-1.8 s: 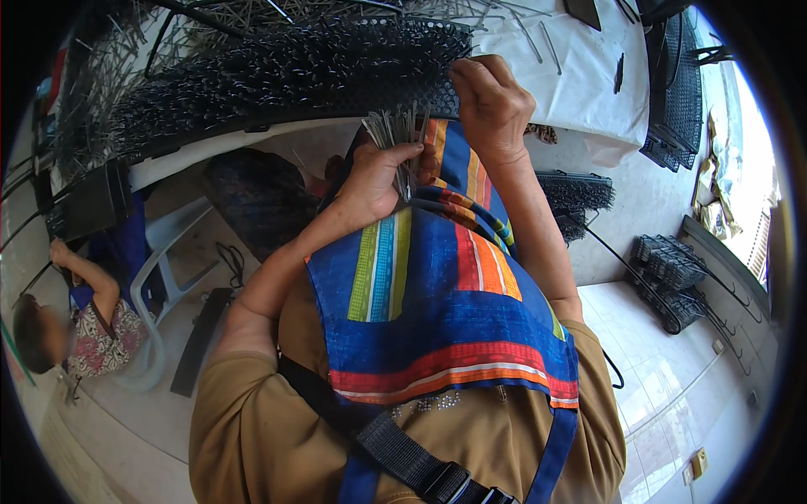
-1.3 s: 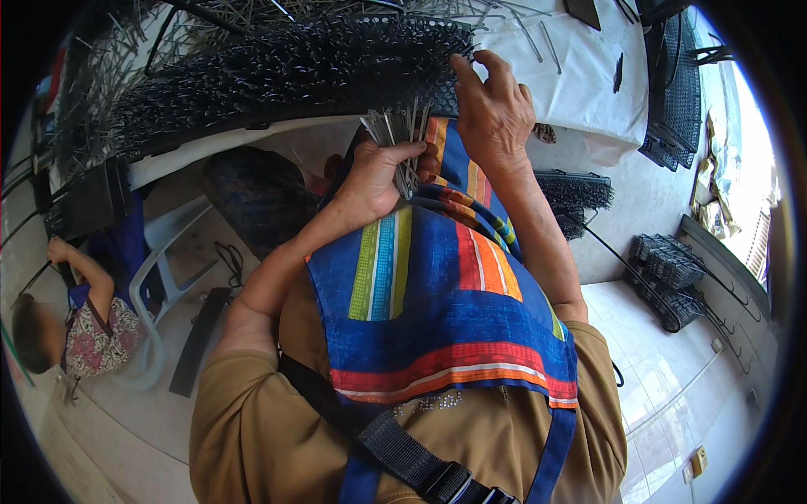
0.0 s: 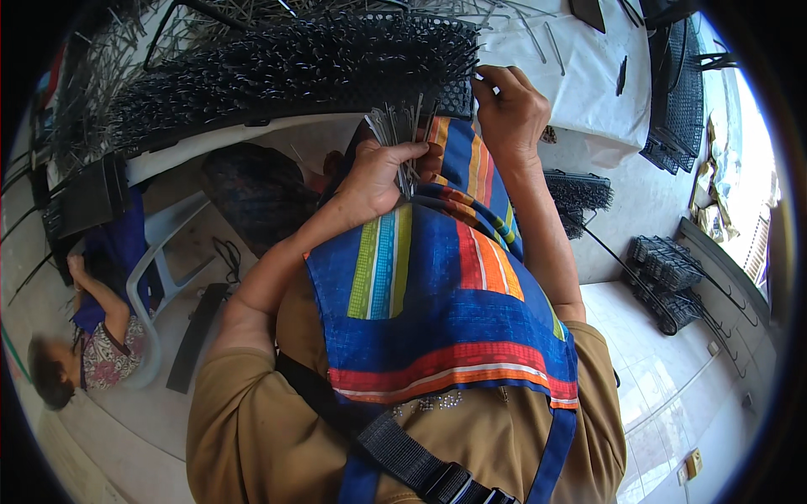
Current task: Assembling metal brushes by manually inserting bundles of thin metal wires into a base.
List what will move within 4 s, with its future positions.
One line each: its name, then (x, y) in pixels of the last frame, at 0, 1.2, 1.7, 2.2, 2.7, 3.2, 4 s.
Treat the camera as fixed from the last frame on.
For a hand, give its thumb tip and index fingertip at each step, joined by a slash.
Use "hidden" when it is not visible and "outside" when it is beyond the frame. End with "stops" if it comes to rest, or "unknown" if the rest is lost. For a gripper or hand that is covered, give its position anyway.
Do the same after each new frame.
bundle of thin metal wires: (400, 140) (396, 149) (395, 144) (391, 141) (390, 137) (374, 132) (377, 130)
thin metal wire: hidden (432, 137) (426, 129) (425, 126) (424, 127) (432, 74) hidden
left hand: (424, 145)/(427, 135) (417, 162)/(424, 151) (414, 154)/(421, 142) (414, 151)/(420, 141) (413, 145)/(420, 134) (395, 137)/(399, 126) (395, 127)/(407, 121)
right hand: (479, 79)/(480, 74) (496, 69)/(498, 66) (480, 70)/(482, 62) (476, 56)/(474, 45) (437, 106)/(438, 97) (455, 61)/(467, 57) (412, 76)/(417, 66)

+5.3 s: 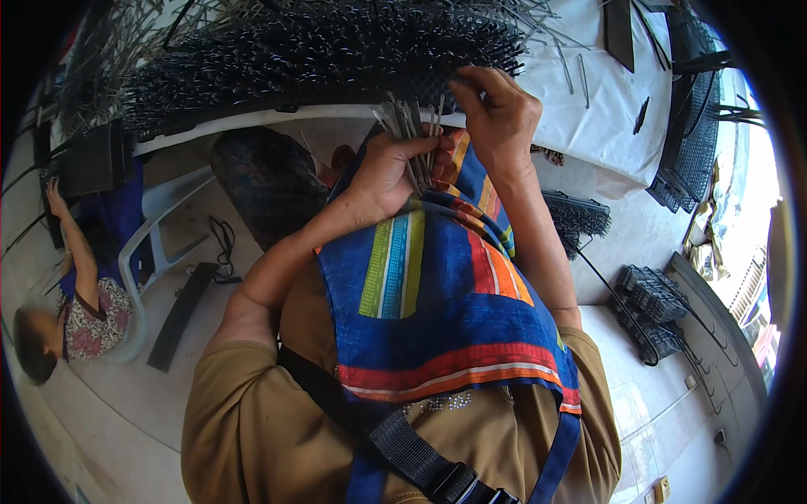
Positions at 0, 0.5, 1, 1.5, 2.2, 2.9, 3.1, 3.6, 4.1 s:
right hand: (458, 84)/(459, 73) (502, 77)/(511, 78) (456, 68)/(461, 64) (498, 80)/(502, 77) (467, 105)/(469, 92) (509, 76)/(514, 74) (483, 77)/(486, 72) (474, 62)/(473, 53) (483, 67)/(477, 47)

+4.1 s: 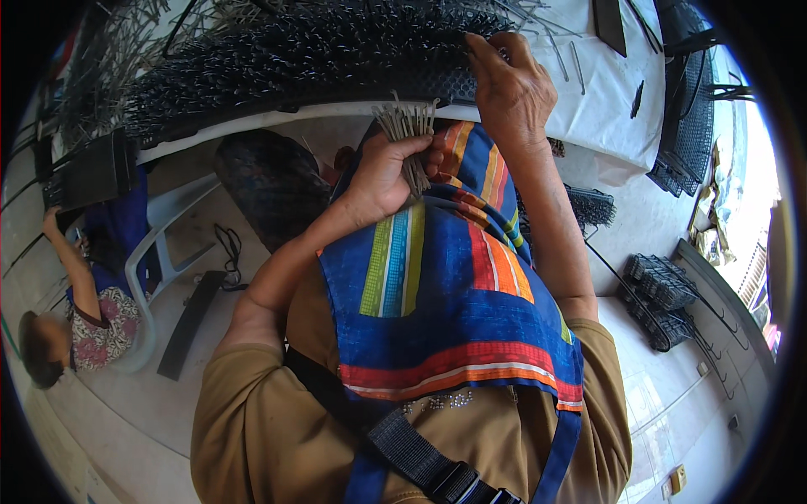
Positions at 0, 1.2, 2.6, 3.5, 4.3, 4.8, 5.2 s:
bundle of thin metal wires: (409, 136) (390, 153) (384, 141) (393, 138) stops
left hand: (425, 138)/(431, 133) (408, 172)/(412, 162) (406, 146)/(406, 135) (414, 142)/(415, 134) stops
right hand: (477, 57)/(469, 38) (442, 49)/(451, 47) (454, 57)/(459, 56) (422, 72)/(420, 55) (473, 65)/(482, 64) (415, 111)/(404, 97) (416, 87)/(413, 76)

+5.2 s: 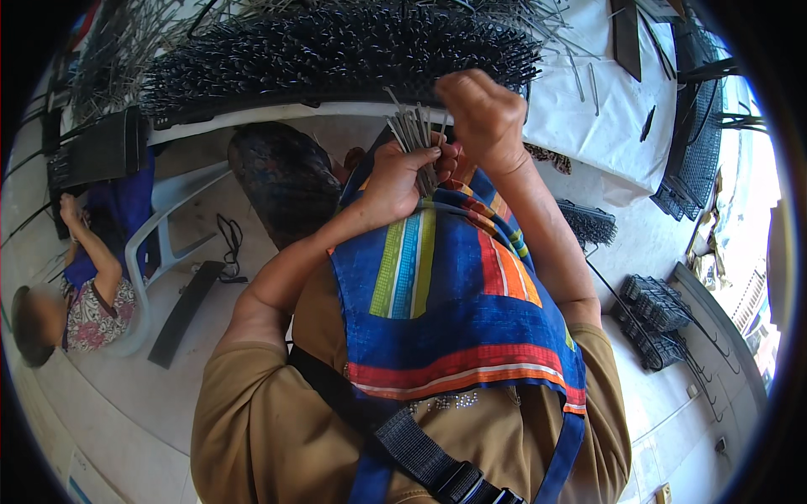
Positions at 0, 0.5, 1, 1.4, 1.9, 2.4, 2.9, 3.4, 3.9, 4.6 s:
bundle of thin metal wires: (416, 141) (420, 142) (428, 139) (427, 138) (425, 140) (439, 139) (430, 140) stops
thin metal wire: (444, 129) (446, 124) (473, 126) hidden hidden hidden hidden hidden hidden hidden
thin metal wire: hidden hidden hidden hidden hidden hidden hidden hidden (455, 132) (503, 105)
left hand: (435, 150)/(438, 140) (438, 146)/(443, 138) (449, 145)/(463, 137) (443, 147)/(451, 137) (446, 145)/(450, 138) (458, 146)/(471, 139) (444, 147)/(453, 140) (451, 151)/(456, 143) (449, 149)/(455, 140) (444, 147)/(454, 134)
right hand: (444, 96)/(443, 85) (464, 71)/(466, 62) (483, 98)/(489, 96) (496, 67)/(503, 68) (471, 78)/(471, 70) (477, 115)/(479, 106) (509, 76)/(515, 79) (489, 86)/(495, 87) (479, 87)/(486, 79) (526, 97)/(532, 99)

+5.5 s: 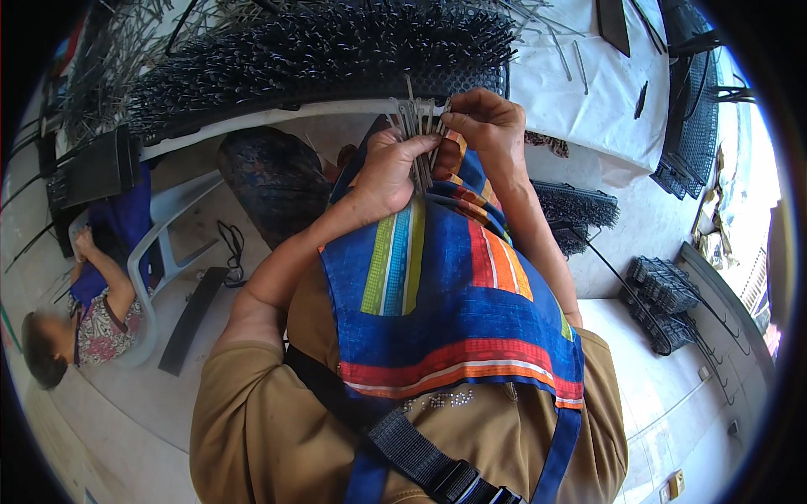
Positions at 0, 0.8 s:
thin metal wire: (441, 122) (463, 136)
right hand: (446, 114)/(451, 105) (477, 117)/(488, 111)

